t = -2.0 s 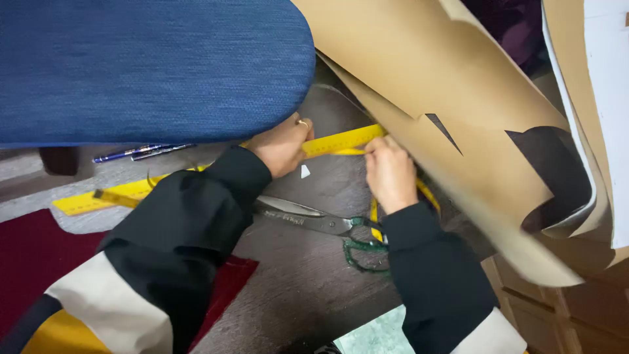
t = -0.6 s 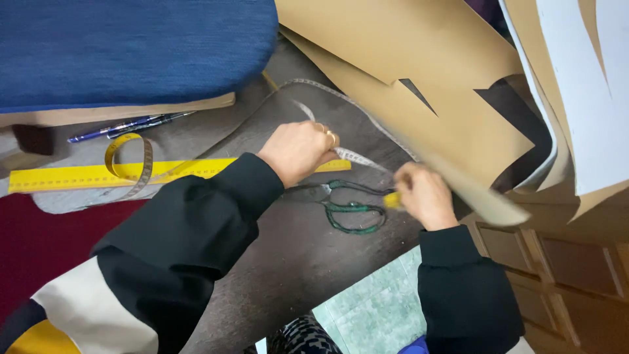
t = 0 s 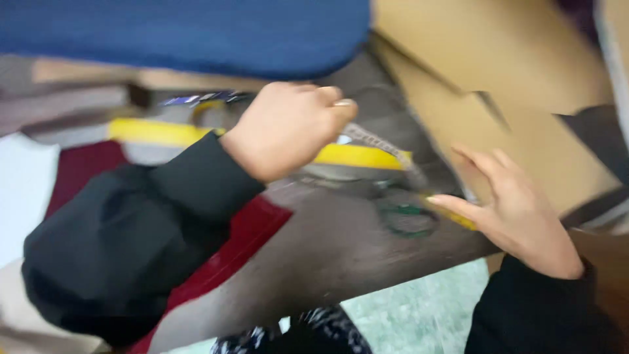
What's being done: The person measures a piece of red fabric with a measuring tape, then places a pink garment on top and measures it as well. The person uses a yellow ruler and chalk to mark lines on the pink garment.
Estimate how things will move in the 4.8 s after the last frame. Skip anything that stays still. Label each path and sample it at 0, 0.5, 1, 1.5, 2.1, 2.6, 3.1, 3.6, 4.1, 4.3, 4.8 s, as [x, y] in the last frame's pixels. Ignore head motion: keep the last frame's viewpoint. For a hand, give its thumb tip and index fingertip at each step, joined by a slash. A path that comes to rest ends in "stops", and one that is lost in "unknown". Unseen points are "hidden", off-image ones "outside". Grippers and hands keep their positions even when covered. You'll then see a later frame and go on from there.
yellow and white measuring tape: [378, 144] [245, 176] [190, 253] [145, 247] [146, 269] stops
left hand: [333, 120]/[330, 126] [171, 173]/[158, 159] [69, 313]/[89, 304] [100, 315]/[106, 305] [110, 352]/[114, 347] [127, 342]/[127, 343] [128, 344]/[129, 343] [131, 347]/[130, 348] stops
right hand: [436, 203]/[455, 149] [306, 184]/[303, 196] [273, 221]/[275, 215] [174, 241]/[149, 224] [119, 330]/[121, 329] [131, 321]/[129, 322] stops

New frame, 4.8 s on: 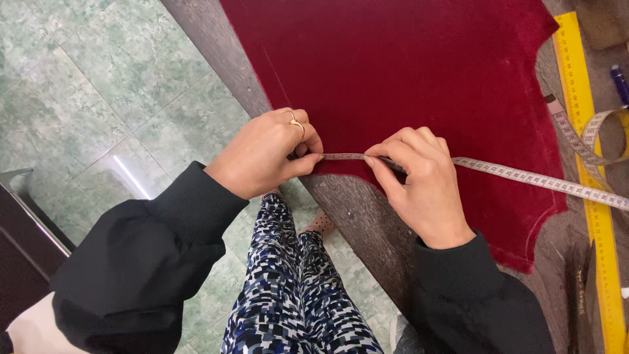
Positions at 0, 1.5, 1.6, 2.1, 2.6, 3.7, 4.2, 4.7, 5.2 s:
yellow and white measuring tape: [486, 168] [491, 170] [492, 170] [491, 170] [492, 170] [520, 177] [523, 177] [527, 179] [545, 183]
left hand: [316, 162]/[310, 157] [320, 159]/[311, 156] [321, 158]/[310, 157] [321, 159]/[306, 156] [348, 162]/[340, 153] [353, 159]/[349, 157] [354, 159]/[347, 156] [385, 167]/[375, 168] [383, 170]/[377, 170]
right hand: [369, 159]/[366, 157] [368, 163]/[366, 162] [369, 163]/[367, 161] [368, 163]/[366, 162] [367, 161]/[366, 160] [394, 177]/[397, 180] [395, 178]/[398, 180] [397, 179]/[399, 181] [414, 195]/[418, 193]

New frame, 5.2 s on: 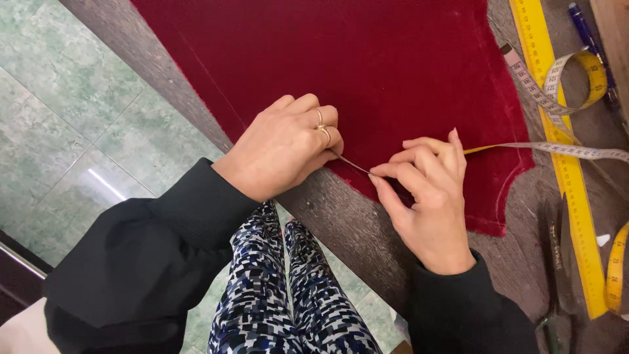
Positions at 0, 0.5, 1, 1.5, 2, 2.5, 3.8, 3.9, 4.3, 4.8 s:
yellow and white measuring tape: [501, 146] [497, 151] [494, 152] [495, 153] [495, 154] [520, 152] [522, 156] [521, 157] [533, 154] [561, 158]
left hand: [339, 152]/[332, 154] [340, 151]/[331, 154] [340, 148]/[332, 151] [355, 159]/[352, 156] [366, 167]/[352, 173] [367, 169]/[354, 173] [384, 182]/[381, 176] [392, 181]/[385, 179] [395, 181]/[380, 184] [394, 178]/[380, 186]
right hand: [371, 176]/[375, 173] [373, 179]/[375, 182] [374, 178]/[376, 182] [373, 180]/[376, 182] [368, 189]/[379, 180] [403, 190]/[407, 189] [403, 195]/[408, 193] [403, 195]/[407, 193] [428, 205]/[432, 191] [437, 203]/[441, 203]

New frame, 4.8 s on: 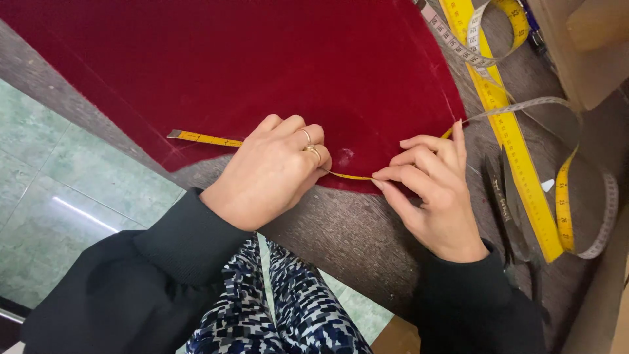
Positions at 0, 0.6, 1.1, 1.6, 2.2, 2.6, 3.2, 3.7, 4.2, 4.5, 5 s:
yellow and white measuring tape: [482, 115] [484, 117] [485, 116] [507, 110] [530, 121] [526, 123] [519, 129] [516, 130] [518, 131] [528, 129] [526, 134]
left hand: [328, 161]/[317, 171] [328, 162]/[318, 169] [359, 174]/[351, 172] [358, 167]/[350, 176] [362, 167]/[348, 176] [365, 173]/[355, 175] [364, 175]/[357, 175] [362, 174]/[356, 175] [362, 175]/[354, 176] [361, 177]/[356, 176] [353, 180]/[354, 174]
right hand: [374, 180]/[376, 179] [375, 180]/[377, 180] [376, 180]/[376, 179] [423, 173]/[420, 166] [442, 185]/[444, 182] [457, 185]/[455, 186] [457, 183]/[455, 184] [457, 182]/[454, 182] [459, 182]/[457, 182] [466, 183]/[464, 184] [459, 186]/[459, 186]

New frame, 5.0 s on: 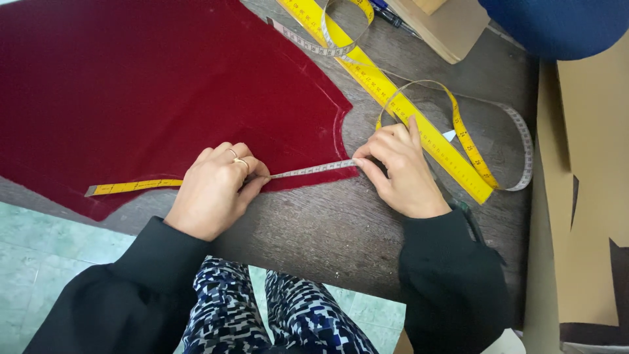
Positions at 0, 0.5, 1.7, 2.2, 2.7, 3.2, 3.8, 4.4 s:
yellow and white measuring tape: [388, 101] [388, 104] [388, 111] [317, 118] [337, 153] [283, 133] [270, 128] [274, 70]
left hand: [262, 182]/[260, 177] [263, 183]/[261, 179] [291, 179]/[285, 171] [130, 170]/[140, 173] [174, 166]/[184, 166] outside outside outside
right hand: [355, 161]/[356, 161] [356, 160]/[357, 160] [309, 176]/[301, 172] [346, 123]/[329, 116] [187, 173]/[180, 164] [156, 129]/[163, 129] [160, 131]/[172, 131] [176, 108]/[192, 104]

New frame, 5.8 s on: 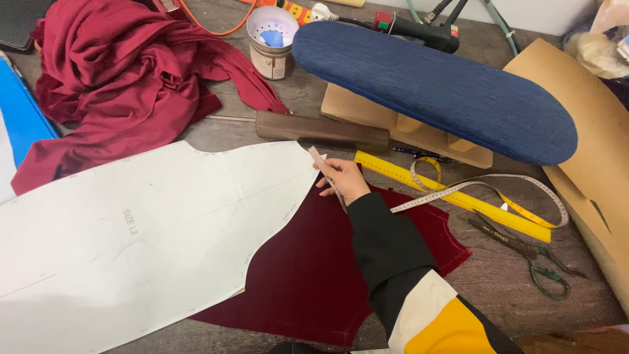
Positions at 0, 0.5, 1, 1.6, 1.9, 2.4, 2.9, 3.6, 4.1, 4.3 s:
yellow and white measuring tape: [432, 197] [485, 180] [492, 231] [575, 251] [566, 255] [527, 238] [495, 190] [466, 212] [470, 222] [469, 220]
white paper sleeve pattern: hidden hidden hidden [466, 83] [491, 89] stops
pink garment: [128, 84] [128, 84] [128, 84] [128, 84] [128, 84] [128, 84] [128, 84] [142, 66] [134, 72] [89, 49]
right hand: [321, 165]/[316, 165] [426, 187]/[417, 182] [566, 237]/[549, 233] outside/[615, 293] outside [549, 234]/[537, 238] [459, 223]/[451, 226] [448, 245]/[447, 246] [450, 250]/[448, 253] [452, 247]/[451, 248]

